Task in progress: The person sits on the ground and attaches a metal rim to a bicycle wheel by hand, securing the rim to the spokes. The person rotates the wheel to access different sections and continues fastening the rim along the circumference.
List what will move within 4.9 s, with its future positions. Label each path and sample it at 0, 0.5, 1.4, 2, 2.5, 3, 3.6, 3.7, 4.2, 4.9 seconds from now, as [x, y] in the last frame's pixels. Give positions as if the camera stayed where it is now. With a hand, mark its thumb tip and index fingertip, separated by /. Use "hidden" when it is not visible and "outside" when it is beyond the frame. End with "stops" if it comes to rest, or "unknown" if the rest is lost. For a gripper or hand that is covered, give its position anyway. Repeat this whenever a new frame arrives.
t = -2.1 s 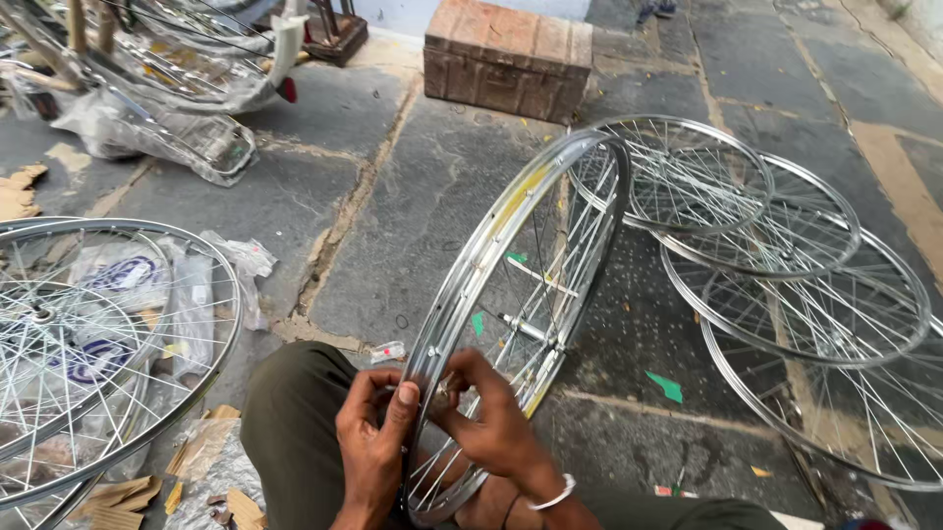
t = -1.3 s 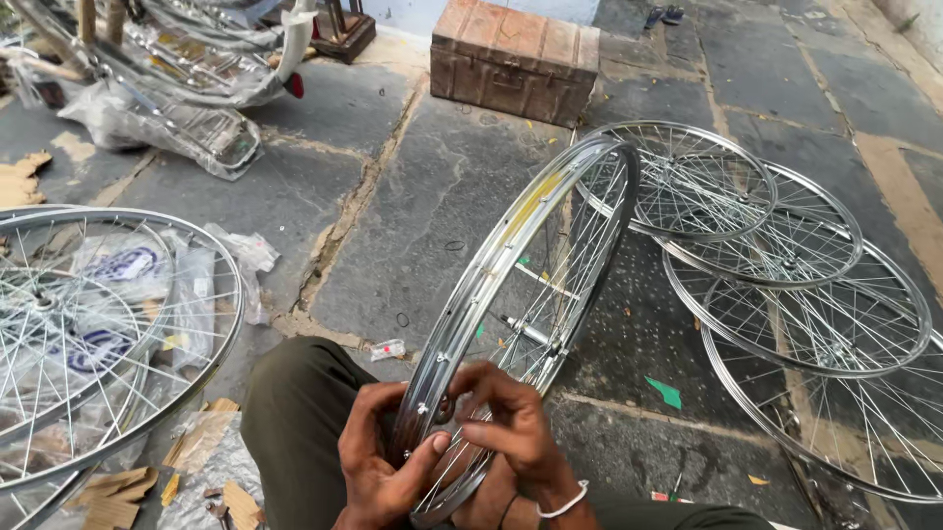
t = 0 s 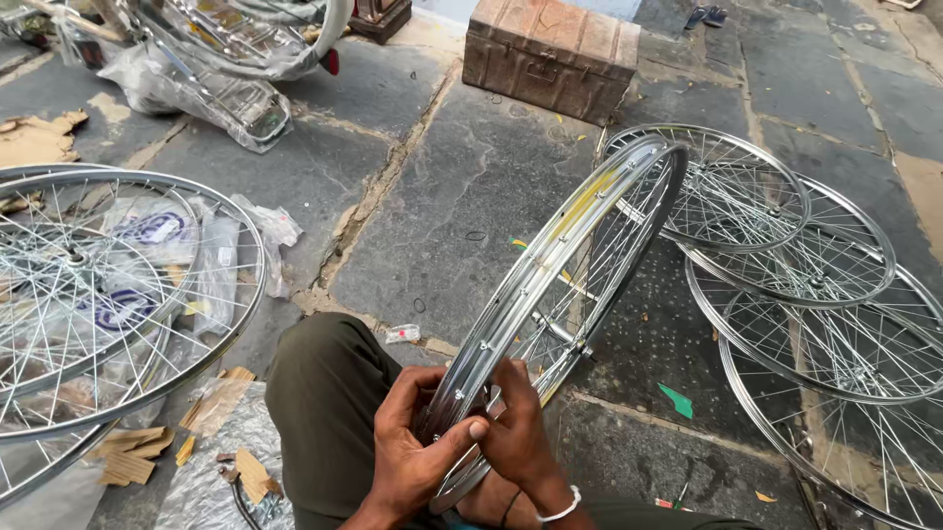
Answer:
chrome spoked bicycle wheel with yellow mark: [557, 324] [536, 327] [564, 318] [559, 321] [555, 328] [557, 329] [561, 326] [561, 328] [560, 331] [563, 323]
small metal spoke key: hidden [499, 368] [476, 380] hidden hidden hidden hidden hidden hidden [517, 367]
left hand: [479, 420]/[457, 382] [482, 374]/[447, 325] [474, 413]/[452, 382] [474, 412]/[415, 348] [474, 407]/[446, 364] [483, 410]/[451, 364] [485, 413]/[457, 368] [484, 412]/[458, 370] [482, 421]/[471, 375] [484, 392]/[448, 341]
right hand: [469, 400]/[478, 361] [497, 382]/[509, 356] [467, 384]/[475, 354] [469, 385]/[498, 339] [489, 407]/[484, 397] [475, 408]/[471, 362] [470, 392]/[480, 357] [473, 413]/[472, 369] [461, 409]/[488, 372] [510, 382]/[521, 357]

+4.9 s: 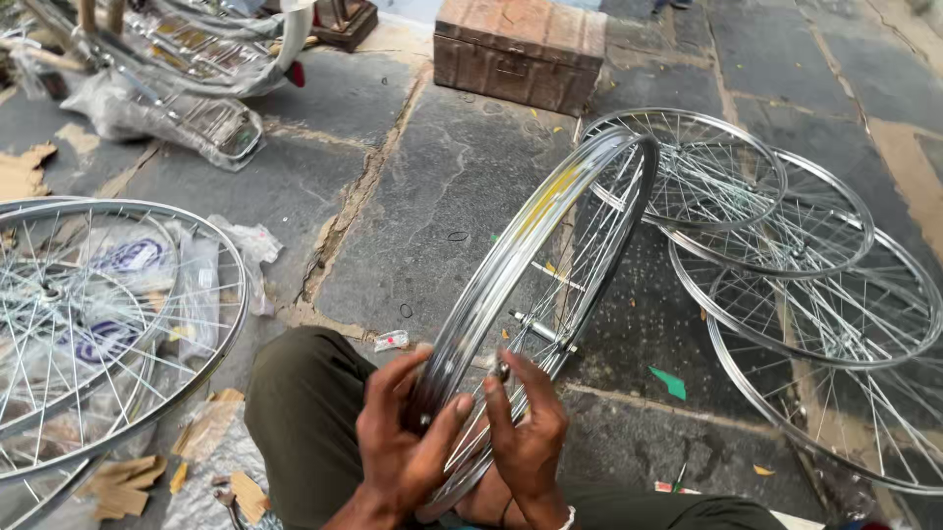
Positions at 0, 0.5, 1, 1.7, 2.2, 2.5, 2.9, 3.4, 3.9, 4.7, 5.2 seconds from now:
small metal spoke key: [498, 368] [463, 396] hidden hidden hidden hidden [465, 413] [473, 394] [481, 377] hidden hidden
left hand: [462, 397]/[423, 348] [458, 422]/[432, 380] [457, 424]/[441, 402] [467, 428]/[459, 388] [460, 424]/[454, 381] [455, 418]/[446, 386] [456, 427]/[453, 392] [465, 413]/[442, 377] [462, 411]/[438, 376] [472, 414]/[449, 402] [471, 417]/[449, 407]
right hand: [493, 384]/[502, 358] [461, 397]/[460, 376] [465, 429]/[448, 385] [446, 424]/[467, 391] [456, 417]/[474, 395] [448, 416]/[470, 404] [448, 415]/[463, 394] [451, 395]/[473, 369] [450, 405]/[472, 394] [476, 417]/[469, 390] [460, 424]/[454, 388]

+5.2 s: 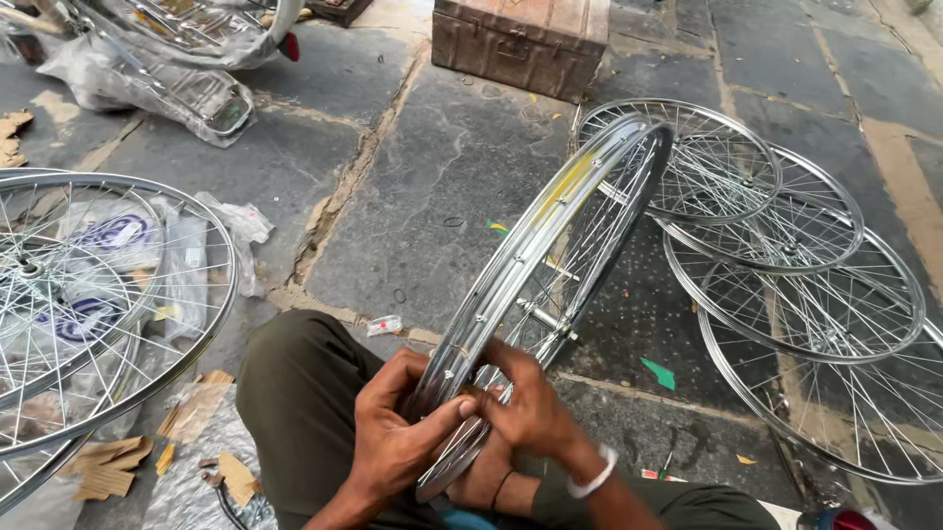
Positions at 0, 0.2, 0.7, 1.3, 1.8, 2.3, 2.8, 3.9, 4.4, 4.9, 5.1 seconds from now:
chrome spoked bicycle wheel with yellow mark: [541, 309] [547, 296] [551, 306] [551, 302] [547, 302] [545, 296] [542, 303] [554, 300] [562, 300] stops
left hand: [473, 396]/[450, 385] [465, 387]/[438, 356] [469, 398]/[452, 365] [465, 396]/[443, 360] [468, 396]/[449, 359] [471, 389]/[450, 380] [472, 401]/[458, 377] [479, 387]/[457, 339] [463, 386]/[445, 351] [456, 389]/[434, 344] [462, 394]/[450, 348]
right hand: [462, 403]/[455, 367] [449, 378]/[478, 366] [452, 375]/[466, 357] [455, 376]/[479, 358] [455, 373]/[472, 350] [474, 385]/[466, 346] [476, 373]/[482, 339] [458, 377]/[478, 355] [476, 354]/[482, 330] [448, 379]/[452, 321] [464, 373]/[473, 355]

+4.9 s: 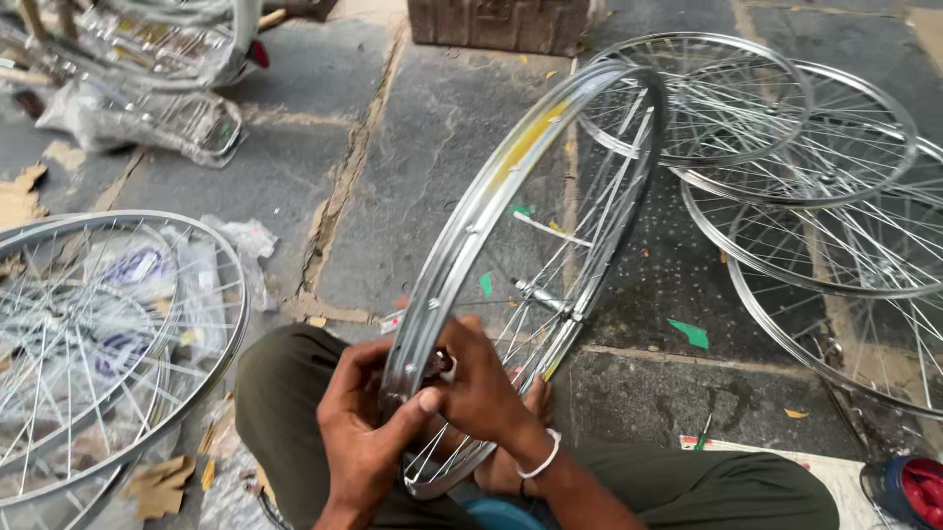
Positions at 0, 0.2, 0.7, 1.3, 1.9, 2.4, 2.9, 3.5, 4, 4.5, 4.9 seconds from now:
chrome spoked bicycle wheel with yellow mark: [533, 289] [530, 289] [524, 295] [519, 309] [515, 310] [517, 304] [511, 309] [511, 298] [520, 307] [523, 302] [528, 289]
small metal spoke key: [442, 362] hidden hidden hidden hidden hidden hidden hidden hidden hidden [473, 380]
left hand: [427, 400]/[401, 355] [433, 404]/[419, 357] [444, 393]/[426, 349] [441, 401]/[419, 355] [440, 391]/[419, 356] [449, 409]/[440, 377] [447, 413]/[439, 368] [440, 401]/[425, 356] [451, 410]/[440, 372] [448, 409]/[438, 362] [456, 409]/[435, 357]
right hand: [422, 388]/[418, 328] [434, 382]/[443, 361] [436, 378]/[465, 340] [441, 387]/[459, 354] [432, 381]/[462, 344] [433, 395]/[450, 363] [439, 400]/[455, 358] [434, 385]/[451, 344] [433, 400]/[448, 350] [434, 392]/[444, 358] [444, 370]/[463, 348]

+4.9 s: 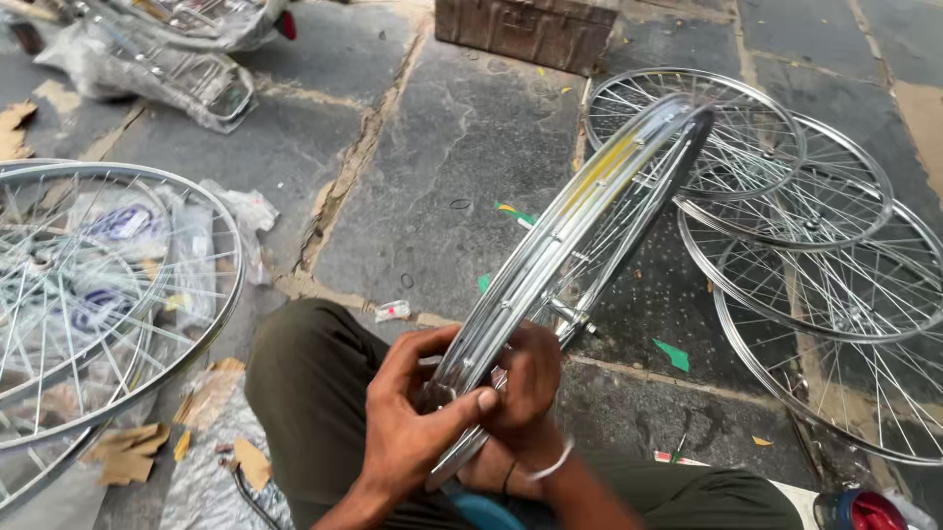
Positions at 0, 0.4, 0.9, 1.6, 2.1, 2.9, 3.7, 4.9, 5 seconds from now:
chrome spoked bicycle wheel with yellow mark: [563, 294] [555, 299] [567, 307] [567, 309] [556, 305] [551, 307] [562, 310] [544, 317] [547, 311]
small metal spoke key: [498, 377] hidden hidden hidden hidden [539, 339] [471, 367] hidden hidden
left hand: [484, 402]/[464, 350] [480, 389]/[462, 361] [486, 400]/[471, 358] [481, 402]/[467, 360] [467, 398]/[449, 352] [495, 347]/[464, 281] [456, 398]/[437, 364] [467, 403]/[447, 359] [471, 401]/[449, 364]
right hand: [470, 363]/[491, 344] [488, 383]/[480, 346] [478, 376]/[490, 335] [468, 397]/[489, 357] [477, 400]/[465, 338] [533, 351]/[563, 328] [484, 392]/[477, 373] [473, 411]/[463, 367] [459, 387]/[482, 362]

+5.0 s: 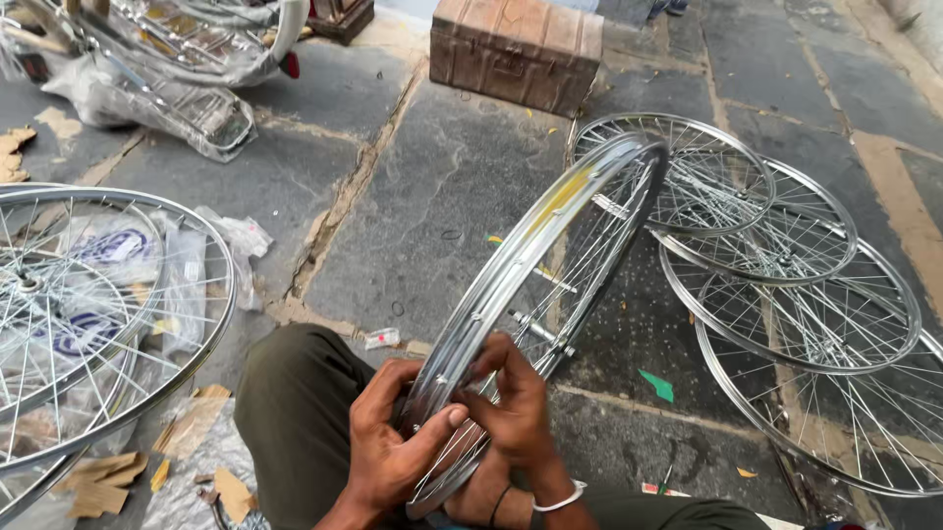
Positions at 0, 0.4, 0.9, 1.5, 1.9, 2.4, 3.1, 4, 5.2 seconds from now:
small metal spoke key: hidden hidden hidden hidden [515, 362] [446, 403] hidden hidden hidden
left hand: [462, 409]/[441, 372] [468, 408]/[444, 359] [466, 405]/[445, 374] [470, 402]/[445, 350] [476, 383]/[431, 331] [444, 428]/[420, 397] [451, 426]/[430, 380] [455, 428]/[427, 383] [458, 434]/[450, 391]
right hand: [450, 395]/[473, 371] [466, 399]/[477, 335] [459, 403]/[457, 366] [481, 405]/[467, 362] [517, 385]/[520, 360] [451, 409]/[446, 394] [446, 397]/[460, 360] [441, 411]/[458, 376] [437, 420]/[461, 393]

